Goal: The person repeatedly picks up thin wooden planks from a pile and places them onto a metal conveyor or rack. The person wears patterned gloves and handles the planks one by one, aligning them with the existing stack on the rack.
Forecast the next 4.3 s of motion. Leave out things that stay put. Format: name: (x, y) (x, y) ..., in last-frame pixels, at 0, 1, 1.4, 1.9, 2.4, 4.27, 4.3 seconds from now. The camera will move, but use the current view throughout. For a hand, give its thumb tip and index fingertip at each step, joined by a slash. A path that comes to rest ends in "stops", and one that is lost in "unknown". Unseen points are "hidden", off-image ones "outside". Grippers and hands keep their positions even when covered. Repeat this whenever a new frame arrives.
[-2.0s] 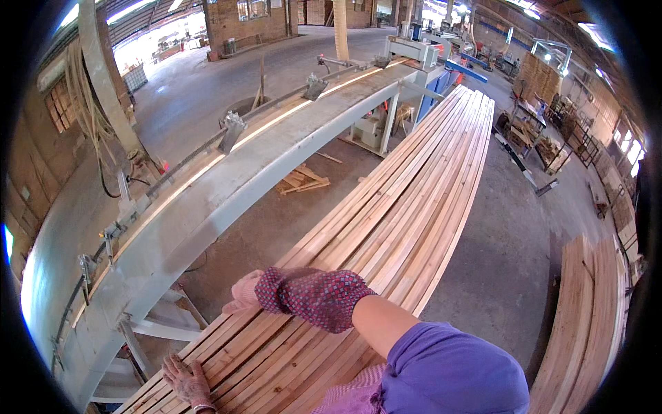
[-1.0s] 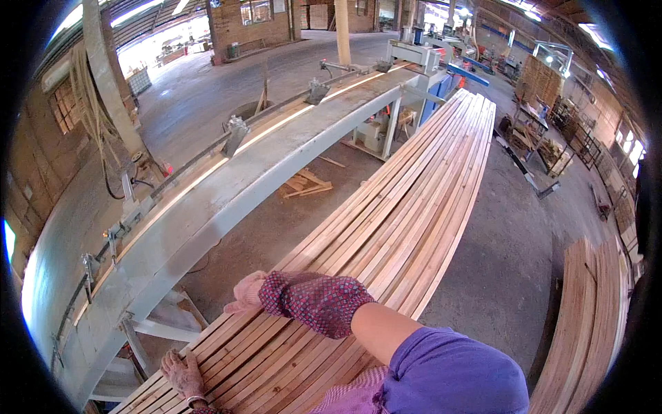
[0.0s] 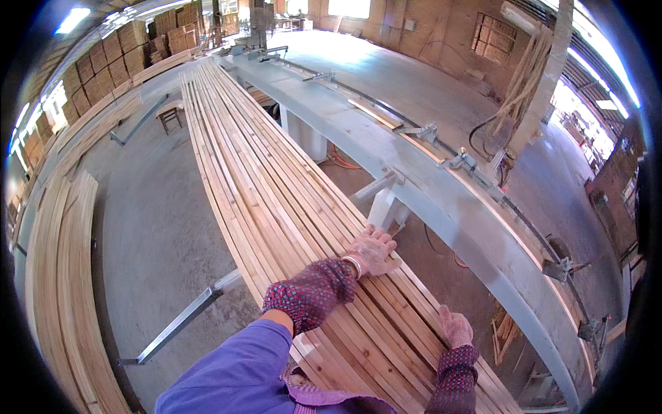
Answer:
long thin wooden plank: (481, 199) (481, 199) (481, 199) (481, 199) (481, 199) (443, 310) (444, 311)
left hand: (398, 263)/(389, 245) (398, 263)/(390, 246) (398, 262)/(390, 247) (397, 263)/(388, 248) (389, 259)/(393, 239) (377, 247)/(378, 220) (377, 248)/(378, 221)
right hand: (443, 307)/(445, 320) (444, 306)/(448, 322) (444, 306)/(446, 322) (444, 307)/(446, 320) (445, 304)/(454, 307) (421, 283)/(425, 297) (421, 283)/(424, 297)

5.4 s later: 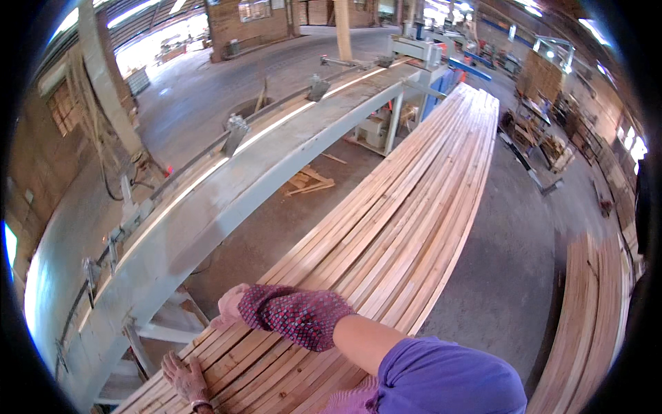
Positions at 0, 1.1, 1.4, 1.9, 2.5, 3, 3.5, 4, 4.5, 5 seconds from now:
long thin wooden plank: (246, 292) (186, 358) stops
long thin wooden plank: (264, 131) (264, 131) (264, 131) (264, 131) (264, 131) (264, 131) (264, 131) (264, 131) (264, 131) (201, 327)
right hand: (218, 322)/(235, 310) (222, 306)/(242, 295) (222, 307)/(242, 295) (222, 305)/(242, 293) (222, 309)/(241, 296) (222, 307)/(242, 294) (222, 307)/(242, 295) (222, 312)/(240, 299) (215, 293)/(224, 284) (216, 311)/(230, 302)

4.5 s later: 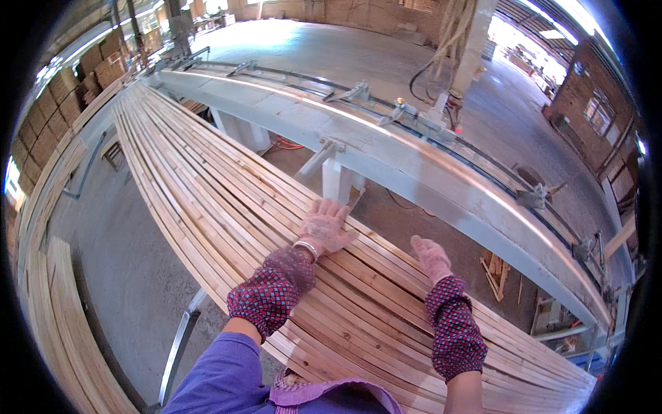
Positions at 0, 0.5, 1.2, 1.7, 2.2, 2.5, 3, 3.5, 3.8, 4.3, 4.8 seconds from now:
bundle of long wooden planks: (336, 293) (336, 293) (336, 293) (336, 293) (336, 293) (336, 293) (336, 293) (336, 293) (336, 293) (274, 275) (289, 281)
long thin wooden plank: (403, 140) (361, 224) (358, 223) (362, 223) (361, 222) (432, 262) (432, 262) (432, 262) (432, 262) hidden hidden
right hand: (415, 239)/(419, 242) (392, 241)/(398, 249) (395, 243)/(398, 249) (384, 230)/(392, 240) (374, 227)/(380, 238) (350, 230)/(361, 236) (373, 237)/(383, 243) (374, 228)/(389, 243) (362, 229)/(376, 245) (371, 257)/(383, 266) (397, 261)/(407, 275)

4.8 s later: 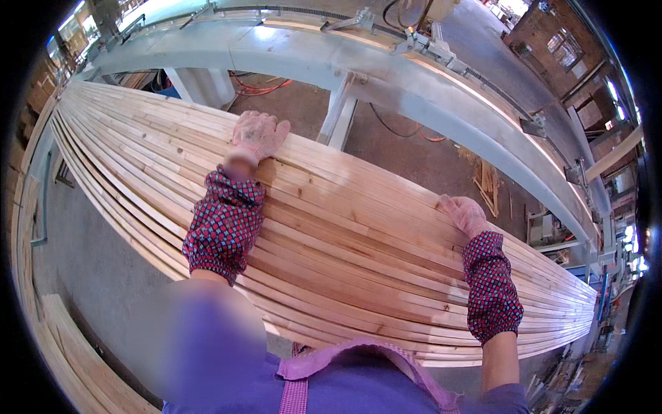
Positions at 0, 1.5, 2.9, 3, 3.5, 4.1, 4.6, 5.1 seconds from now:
bundle of long wooden planks: (336, 243) (329, 273) (461, 347) stops
long thin wooden plank: (434, 67) (434, 67) (434, 67) (434, 67) (434, 67) (361, 196) (363, 208) (362, 215)
left hand: (284, 122)/(271, 128) (245, 161)/(243, 153) (254, 182)/(239, 189) (256, 183)/(241, 189) (253, 183)/(240, 185) (213, 186)/(214, 173) (261, 193)/(262, 156) (273, 199)/(266, 179)
right hand: (441, 196)/(446, 206) (426, 236)/(425, 239) (431, 248)/(434, 251) (435, 250)/(435, 255) (427, 253)/(432, 259) (385, 229)/(397, 212) (387, 238)/(388, 230) (389, 247)/(396, 236)

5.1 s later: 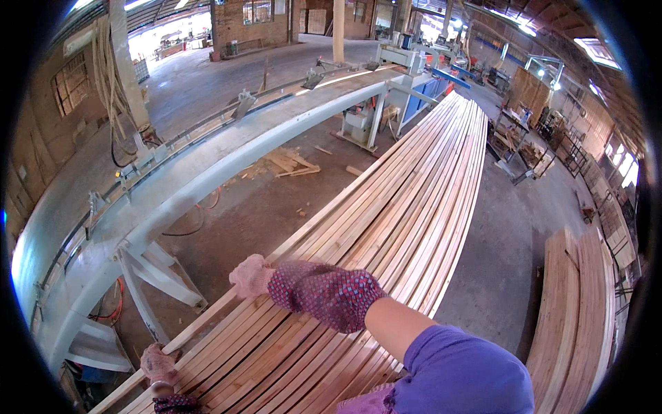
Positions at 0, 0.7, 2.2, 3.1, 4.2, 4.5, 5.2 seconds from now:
long thin wooden plank: (228, 300) (228, 296) (199, 322) (199, 321) (185, 335) (192, 327) (206, 317)
left hand: (178, 356)/(163, 351) (176, 350)/(162, 348) (184, 347)/(170, 345) (184, 349)/(170, 345) (184, 343)/(170, 340) (185, 346)/(171, 342) (183, 349)/(167, 342)
right hand: (242, 296)/(240, 286) (239, 300)/(238, 285) (244, 292)/(243, 276) (242, 294)/(241, 276) (245, 289)/(244, 271) (244, 290)/(242, 273) (240, 296)/(242, 277)

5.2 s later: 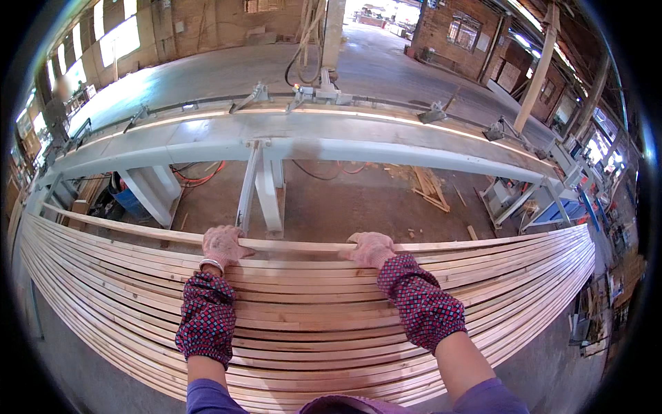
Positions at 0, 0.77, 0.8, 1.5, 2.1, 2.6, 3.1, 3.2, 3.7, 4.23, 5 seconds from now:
long thin wooden plank: (300, 247) (274, 244) (274, 244) (270, 244) (305, 246) (304, 249) (303, 247) (303, 247) (304, 239) (301, 241) (307, 243)
long thin wooden plank: (310, 112) (277, 208) (270, 213) (271, 234) (310, 236) (309, 240) (309, 238) (309, 239) (309, 229) stops
left hand: (250, 253)/(240, 237) (256, 251)/(241, 214) (254, 252)/(239, 215) (255, 251)/(244, 230) (235, 249)/(225, 224) (236, 251)/(228, 231) (237, 250)/(230, 225) (238, 250)/(231, 222) (236, 247)/(229, 210) (229, 244)/(223, 204) (232, 245)/(221, 203)
right hand: (341, 255)/(352, 243) (345, 224)/(339, 206) (342, 224)/(337, 210) (343, 242)/(343, 241) (323, 253)/(335, 245) (320, 257)/(334, 250) (320, 256)/(332, 247) (321, 256)/(332, 247) (321, 248)/(332, 238) (323, 253)/(333, 239) (328, 251)/(337, 237)

